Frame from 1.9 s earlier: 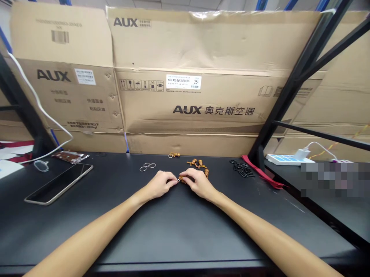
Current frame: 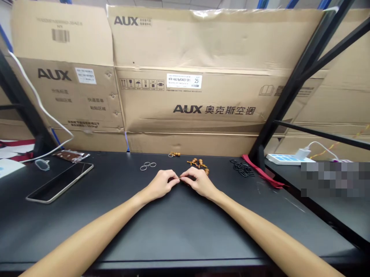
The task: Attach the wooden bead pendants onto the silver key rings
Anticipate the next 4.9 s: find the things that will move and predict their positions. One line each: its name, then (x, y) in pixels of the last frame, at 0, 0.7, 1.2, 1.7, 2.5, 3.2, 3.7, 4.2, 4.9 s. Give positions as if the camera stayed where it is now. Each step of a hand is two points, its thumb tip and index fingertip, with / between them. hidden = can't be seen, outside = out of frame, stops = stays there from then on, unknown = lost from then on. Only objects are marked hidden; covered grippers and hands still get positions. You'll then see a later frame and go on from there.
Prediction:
wooden bead pendant: (181, 179) (181, 180) (180, 179) (180, 180) (179, 180) (179, 174) (182, 156) stops
silver key ring: hidden (177, 181) (177, 181) (177, 181) (177, 181) (176, 177) (177, 159) stops
wooden bead pendant: (206, 171) (206, 171) (206, 171) (206, 171) (206, 171) (206, 171) (206, 171) (206, 171) (198, 173)
left hand: (179, 180)/(179, 183) (178, 184)/(175, 185) (178, 183)/(177, 184) (178, 182)/(177, 184) (178, 183)/(177, 184) (179, 184)/(176, 183) (177, 182)/(176, 174) (177, 181)/(176, 174) (169, 172)/(163, 167)
right hand: (182, 178)/(181, 179) (183, 181)/(184, 183) (184, 179)/(185, 182) (182, 181)/(183, 183) (182, 179)/(184, 182) (181, 182)/(181, 180) (181, 182)/(180, 172) (181, 182)/(180, 172) (195, 170)/(191, 166)

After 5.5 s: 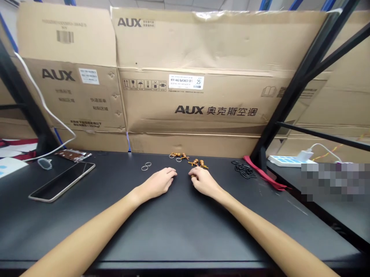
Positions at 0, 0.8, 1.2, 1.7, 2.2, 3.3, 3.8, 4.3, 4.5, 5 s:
wooden bead pendant: (193, 176) (188, 181) (185, 178) stops
left hand: (173, 178)/(178, 176) (171, 176)/(174, 178) (171, 177)/(171, 180) (173, 177)/(171, 180) (173, 175)/(172, 178) (177, 173)/(178, 179) stops
right hand: (195, 177)/(188, 176) (192, 179)/(183, 175) (189, 179)/(186, 179) (188, 179)/(186, 180) (187, 177)/(183, 178) (185, 178)/(183, 180) (184, 180)/(184, 179) (186, 181)/(183, 180) stops

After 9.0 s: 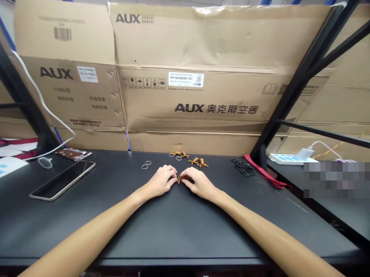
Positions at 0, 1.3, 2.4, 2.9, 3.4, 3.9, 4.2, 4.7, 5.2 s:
wooden bead pendant: (180, 179) (185, 177) (184, 178) (176, 155) stops
silver key ring: (177, 178) (180, 177) (179, 178) (170, 156) stops
wooden bead pendant: (202, 162) (202, 162) (202, 162) (202, 162) (202, 162) (202, 162) (202, 162) (199, 165) (184, 177)
silver key ring: (145, 166) (145, 166) (145, 166) (145, 166) (145, 166) (145, 166) (145, 166) (144, 166) (156, 170)
left hand: (177, 179)/(176, 182) (178, 178)/(178, 183) (177, 178)/(177, 181) (176, 179)/(175, 172) (174, 178)/(174, 171) (174, 178)/(174, 170) (174, 177)/(174, 171) (169, 174)/(155, 166) (177, 181)/(182, 175)
right hand: (185, 179)/(181, 180) (187, 177)/(185, 176) (186, 177)/(184, 175) (182, 183)/(180, 173) (181, 183)/(180, 171) (182, 183)/(180, 171) (182, 183)/(180, 172) (197, 167)/(197, 163) (187, 178)/(180, 176)

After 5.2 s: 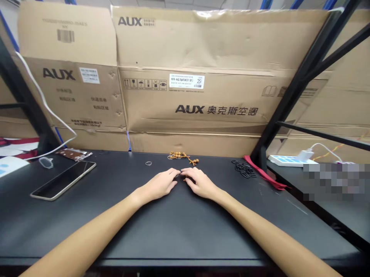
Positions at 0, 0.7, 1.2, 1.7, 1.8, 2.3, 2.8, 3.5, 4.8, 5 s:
silver key ring: (157, 171) (176, 177) (175, 177) (175, 178) (175, 178) (174, 178) (177, 178) (179, 180) stops
left hand: (177, 182)/(183, 176) (173, 177)/(173, 179) (173, 176)/(173, 180) (173, 177)/(173, 180) (174, 177)/(173, 180) (174, 178)/(173, 180) (176, 179)/(176, 183) stops

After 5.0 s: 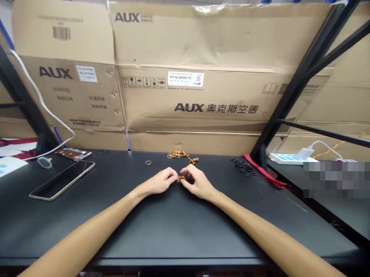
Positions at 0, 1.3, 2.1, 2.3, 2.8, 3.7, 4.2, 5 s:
left hand: (177, 176)/(177, 181) (177, 175)/(176, 180) (178, 176)/(176, 182) (178, 177)/(177, 182) (175, 176)/(174, 181) (179, 184)/(176, 185) stops

